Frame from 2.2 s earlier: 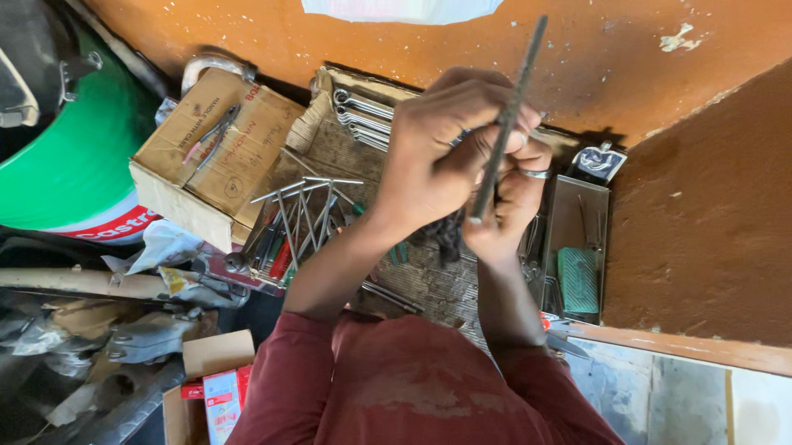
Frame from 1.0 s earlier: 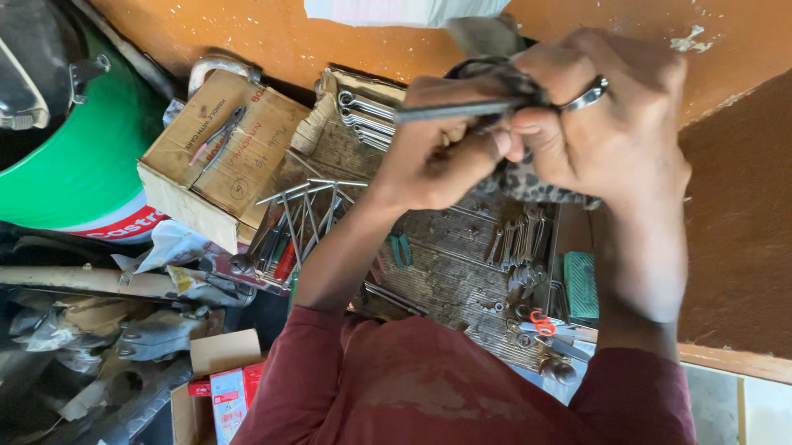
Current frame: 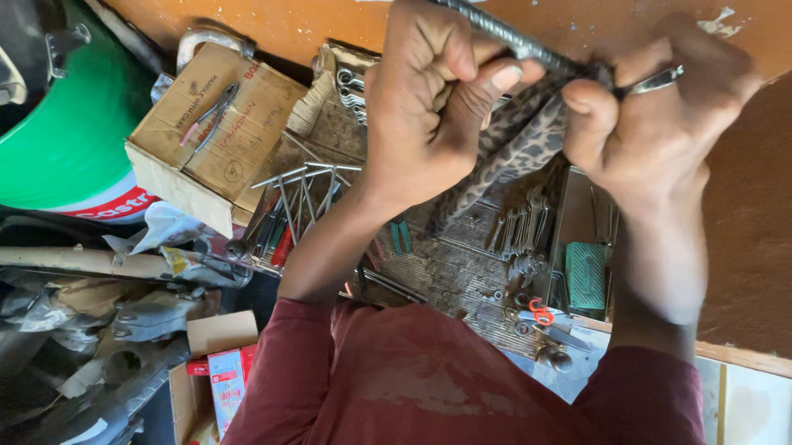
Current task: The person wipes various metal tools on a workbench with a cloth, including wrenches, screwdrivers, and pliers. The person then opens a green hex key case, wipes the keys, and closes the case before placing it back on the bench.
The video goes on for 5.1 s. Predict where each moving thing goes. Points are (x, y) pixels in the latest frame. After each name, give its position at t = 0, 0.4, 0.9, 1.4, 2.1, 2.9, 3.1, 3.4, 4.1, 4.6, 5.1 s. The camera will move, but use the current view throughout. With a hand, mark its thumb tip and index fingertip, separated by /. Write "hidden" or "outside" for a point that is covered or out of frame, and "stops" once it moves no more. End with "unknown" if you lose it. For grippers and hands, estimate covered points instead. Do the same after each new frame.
leopard-print cloth: (520, 138) (581, 113) (549, 132) (491, 139) (406, 254) (550, 79) (634, 90) (548, 120) (628, 88) (407, 239) (429, 271)
T-wrench with ribbed handle: (507, 43) (545, 58) (464, 50) (267, 171) (313, 206) hidden hidden hidden hidden hidden hidden
pink-handled long-nose pliers: hidden hidden hidden (341, 239) (354, 234) (476, 192) (477, 158) (649, 97) (422, 100) (296, 197) (287, 207)
long green-handled screwdriver: (324, 167) (324, 167) (324, 167) (324, 167) (324, 167) (324, 167) (324, 167) (324, 167) (324, 167) (344, 181) (384, 205)
left hand: (500, 62)/(464, 60) (545, 96)/(529, 76) (448, 83)/(441, 51) (268, 172)/(263, 156) (347, 239)/(347, 221) (440, 230)/(438, 216) (455, 201)/(449, 181) (508, 183)/(494, 139) (415, 77)/(404, 120) (294, 211)/(298, 201) (319, 231)/(311, 224)
right hand: (599, 94)/(612, 79) (685, 34)/(671, 49) (576, 75)/(595, 79) (531, 82)/(537, 99) (387, 234)/(387, 220) (619, 8)/outside (693, 77)/(719, 20) (590, 80)/(594, 42) (594, 68)/(597, 77) (372, 226)/(392, 203) (430, 249)/(426, 238)

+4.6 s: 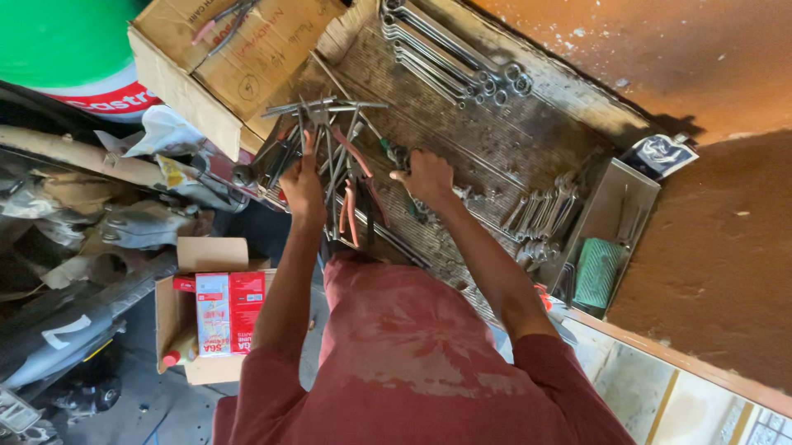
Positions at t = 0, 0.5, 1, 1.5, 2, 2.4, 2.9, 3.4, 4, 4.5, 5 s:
leopard-print cloth: (423, 200) (440, 237) (438, 219) (428, 178) stops
T-wrench with ribbed handle: hidden hidden hidden hidden (360, 157) (413, 128) (637, 113) (508, 176) (507, 183) stops
steel T-handle wrench: hidden hidden hidden hidden hidden hidden hidden hidden (330, 135) (325, 136) (436, 81)
pink-handled long-nose pliers: (324, 133) (322, 150) (373, 146) stops
long green-handled screwdriver: (369, 124) (409, 159) (394, 137) (407, 139) stops
left hand: (310, 146)/(315, 136) (333, 173)/(325, 164) (400, 171)/(387, 158) (309, 162)/(301, 160) (310, 162)/(300, 159) (402, 158)/(398, 152) (557, 179)/(564, 154) (486, 208)/(489, 210) (361, 173)/(357, 153) (335, 143)/(324, 139) (416, 100)/(414, 90)
right hand: (387, 178)/(412, 158) (444, 214)/(441, 202) (421, 203)/(432, 200) (349, 153)/(360, 134) (365, 151)/(374, 142) (425, 133)/(428, 113) (630, 122)/(654, 102) (497, 174)/(512, 166) (455, 171)/(482, 148) (389, 207)/(397, 183) (406, 152)/(409, 133)

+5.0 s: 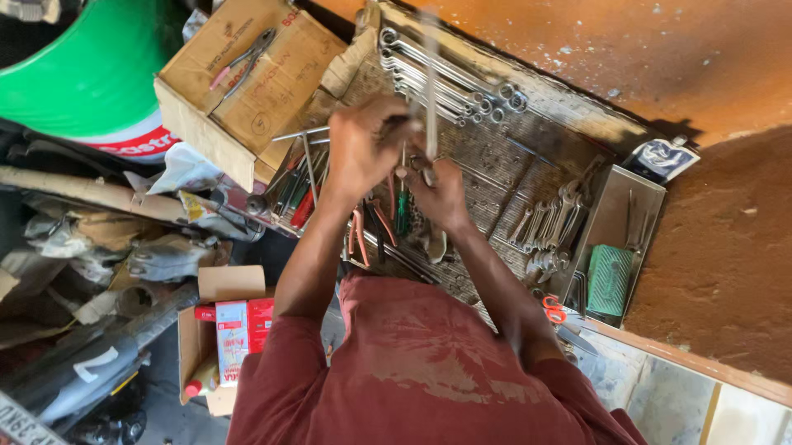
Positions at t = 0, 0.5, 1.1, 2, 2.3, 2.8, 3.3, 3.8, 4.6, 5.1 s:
steel T-handle wrench: (431, 105) (583, 155) (515, 207) (525, 199) stops
steel T-handle wrench: (311, 173) (311, 173) (311, 173) (311, 173) (312, 174) (458, 121) (528, 180) (501, 189) (517, 201) (517, 201)
steel T-handle wrench: (345, 180) (345, 180) (345, 180) (345, 180) (345, 180) (345, 180) (345, 180) (345, 180) (340, 175) (332, 152)
left hand: (413, 123)/(410, 115) (600, 150)/(605, 132) (498, 217)/(506, 201) (353, 188)/(348, 173) (318, 181)/(310, 183) (445, 169)/(445, 154) (524, 196)/(523, 179) (493, 200)/(489, 198) (348, 179)/(336, 178) (344, 158)/(333, 162)
right hand: (409, 173)/(410, 155) (516, 226)/(513, 210) (496, 242)/(488, 253) (468, 230)/(480, 227) (429, 223)/(437, 215) (424, 212)/(423, 215) (487, 225)/(481, 226) (471, 220)/(482, 220) (440, 210)/(447, 203) (453, 207)/(460, 200)

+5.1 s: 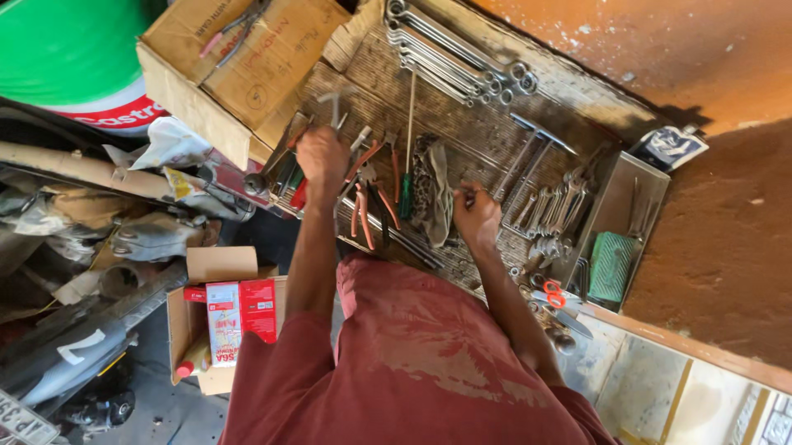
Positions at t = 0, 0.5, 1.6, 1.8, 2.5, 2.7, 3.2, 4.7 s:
steel T-handle wrench: (334, 130) (558, 131) (515, 167) (525, 159) (509, 174) stops
pink-handled long-nose pliers: (384, 148) (384, 148) (384, 148) (384, 148) (384, 148) (384, 148) (388, 145) (579, 129)
long green-handled screwdriver: (408, 151) (408, 151) (408, 151) (408, 151) (408, 146) (412, 156) (415, 171) (415, 171)
long green-handled screwdriver: (316, 191) (316, 191) (316, 191) (316, 191) (316, 191) (320, 181) (323, 177) (356, 159)
left hand: (344, 136)/(332, 140) (533, 143)/(540, 137) (515, 202)/(527, 188) (502, 207)/(509, 198) (367, 193)/(354, 182) (358, 190)/(334, 179) (335, 207)/(318, 199) (569, 129)/(569, 122)
right hand: (456, 190)/(463, 183) (469, 206)/(464, 202) (498, 231)/(509, 226) (501, 230)/(509, 225) (393, 187)/(415, 167) (404, 193)/(422, 173) (395, 191)/(391, 169) (570, 162)/(574, 147)

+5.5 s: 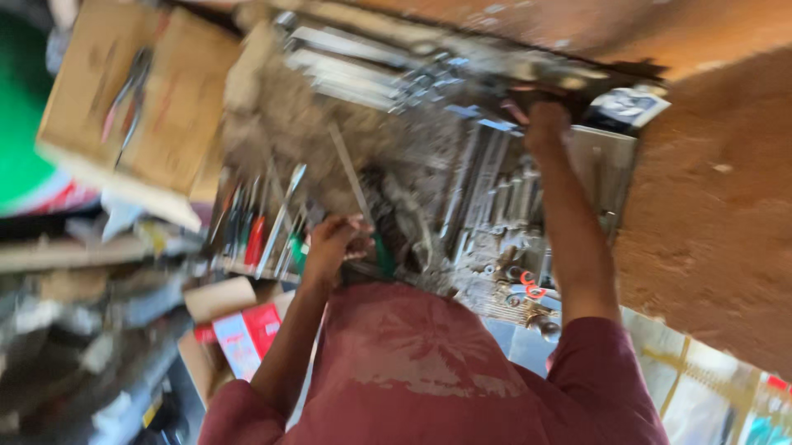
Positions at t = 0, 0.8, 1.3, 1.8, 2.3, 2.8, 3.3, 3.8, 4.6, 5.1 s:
leopard-print cloth: (406, 222) (406, 222) (406, 222) (406, 222) (402, 208) (384, 208) (377, 133) stops
orange-and-black-handled pliers: hidden (320, 230) (319, 229) (360, 225) (446, 178) (435, 188) (423, 192) stops
pink-handled cutting pliers: (310, 245) (310, 245) (310, 245) (310, 245) (310, 245) (310, 245) (330, 232) (324, 197) (530, 87) (511, 92)
left hand: (356, 226)/(362, 217) (319, 230)/(317, 230) (312, 236)/(313, 227) (363, 217)/(358, 208) (414, 205)/(392, 195) (376, 204)/(375, 205) (328, 193)/(310, 180) (324, 196)/(308, 195) (331, 221)/(306, 198) (337, 232)/(325, 217)
right hand: (524, 114)/(532, 111) (318, 241)/(333, 211) (314, 237)/(332, 205) (394, 216)/(365, 181) (446, 175)/(469, 133) (419, 179)/(446, 161) (397, 215)/(405, 204) (334, 241)/(346, 183) (531, 116)/(530, 89) (524, 127)/(516, 86)

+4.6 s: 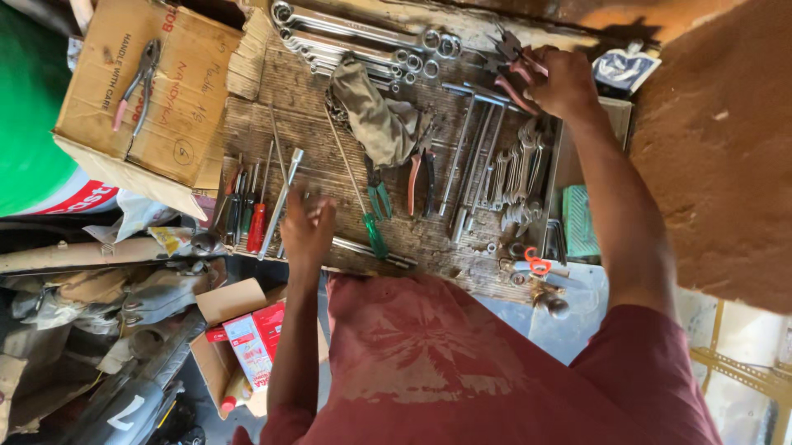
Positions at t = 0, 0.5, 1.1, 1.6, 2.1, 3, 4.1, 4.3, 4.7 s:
long green-handled screwdriver: (356, 192) (356, 192) (356, 192) (356, 192) (356, 192) (356, 192) (350, 188) (352, 197) (311, 198)
long green-handled screwdriver: (283, 171) (283, 171) (283, 171) (283, 171) (283, 171) (283, 171) (292, 192) (280, 204) (325, 201)
pink-handled cutting pliers: (522, 59) (506, 74) (508, 78) (510, 73) (519, 67) stops
small green-handled snips: (377, 192) (377, 192) (377, 192) (377, 192) (380, 190) (552, 52) (542, 87) stops
left hand: (331, 203)/(306, 181) (337, 215)/(325, 200) (341, 210)/(326, 191) (334, 218)/(324, 204) (368, 204)/(364, 201) (451, 158)/(444, 109) (305, 216)/(298, 215) (301, 223)/(298, 223) (341, 219)/(329, 207)
right hand: (526, 92)/(524, 66) (522, 108)/(512, 69) (518, 119)/(537, 87) (506, 86)/(526, 70) (372, 209)/(385, 185) (555, 85)/(564, 46) (354, 196)/(366, 180) (362, 195)/(361, 172) (323, 181)/(320, 184)

